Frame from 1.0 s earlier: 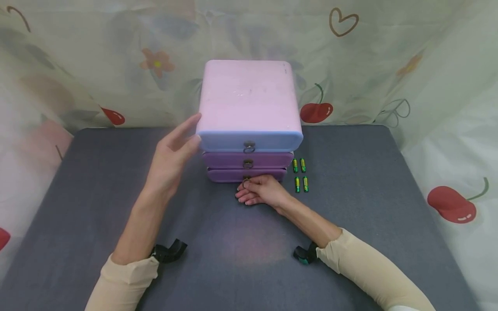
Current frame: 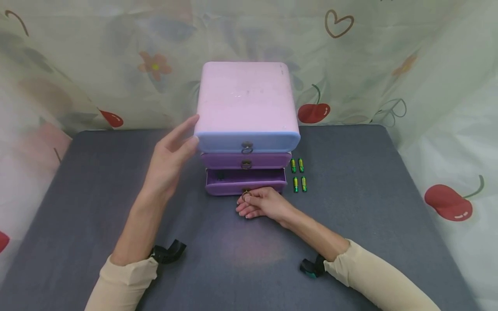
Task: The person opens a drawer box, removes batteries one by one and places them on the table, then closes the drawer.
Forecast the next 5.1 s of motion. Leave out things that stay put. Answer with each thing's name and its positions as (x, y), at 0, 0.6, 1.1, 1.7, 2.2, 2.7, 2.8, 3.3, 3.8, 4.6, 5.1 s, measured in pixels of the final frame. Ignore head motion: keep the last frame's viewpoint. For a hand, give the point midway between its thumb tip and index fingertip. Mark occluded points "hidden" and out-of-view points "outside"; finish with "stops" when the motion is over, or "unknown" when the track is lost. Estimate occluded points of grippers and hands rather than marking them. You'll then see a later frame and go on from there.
purple drawer: (246, 181) (246, 186) (247, 191) (248, 194) stops
green and yellow battery: hidden (223, 182) (222, 189) (222, 195) stops
green and yellow battery: hidden (219, 182) (218, 188) (219, 195) stops
right hand: (242, 198) (242, 209) (243, 216) (243, 224) (242, 229) (243, 231) (243, 231) (246, 235) (247, 239) (241, 225) (239, 210)

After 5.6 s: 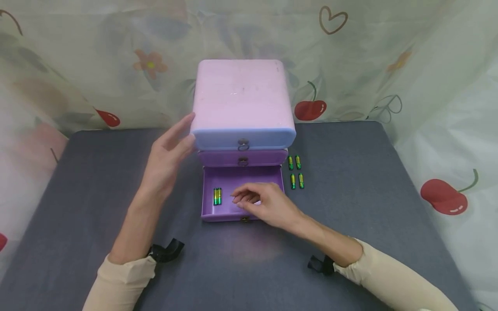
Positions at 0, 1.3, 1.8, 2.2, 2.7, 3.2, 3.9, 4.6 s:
right hand: (236, 199) (226, 193) (225, 193) (222, 194) (220, 196) (219, 197) (222, 195) (224, 195)

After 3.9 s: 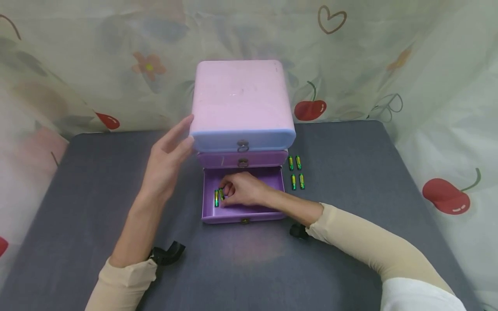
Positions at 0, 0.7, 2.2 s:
green and yellow battery: (222, 195) (224, 195) (252, 192)
right hand: (222, 196) (224, 196) (251, 193)

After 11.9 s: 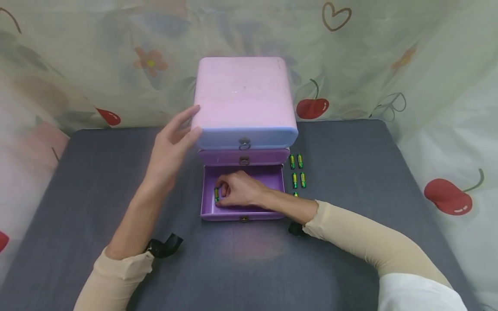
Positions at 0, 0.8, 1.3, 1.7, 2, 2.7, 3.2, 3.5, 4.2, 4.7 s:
green and yellow battery: (217, 195) (221, 195) (231, 194) (243, 193) (253, 191) (273, 190) (288, 192) (300, 193) (306, 196) (307, 197)
right hand: (218, 195) (223, 194) (233, 194) (244, 193) (253, 192) (274, 191) (288, 192) (298, 192) (306, 194) (307, 197)

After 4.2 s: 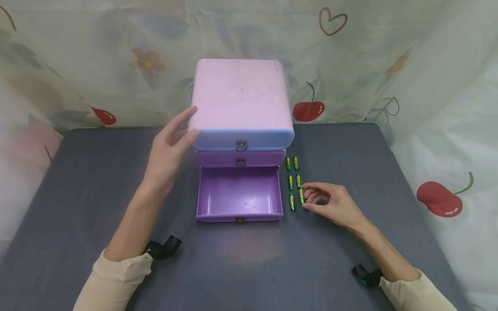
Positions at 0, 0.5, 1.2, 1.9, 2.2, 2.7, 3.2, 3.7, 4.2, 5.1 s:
right hand: (301, 195) (302, 199) (300, 200) (299, 200) (301, 198) (300, 198) (293, 208) (285, 220) (275, 227) (256, 226)

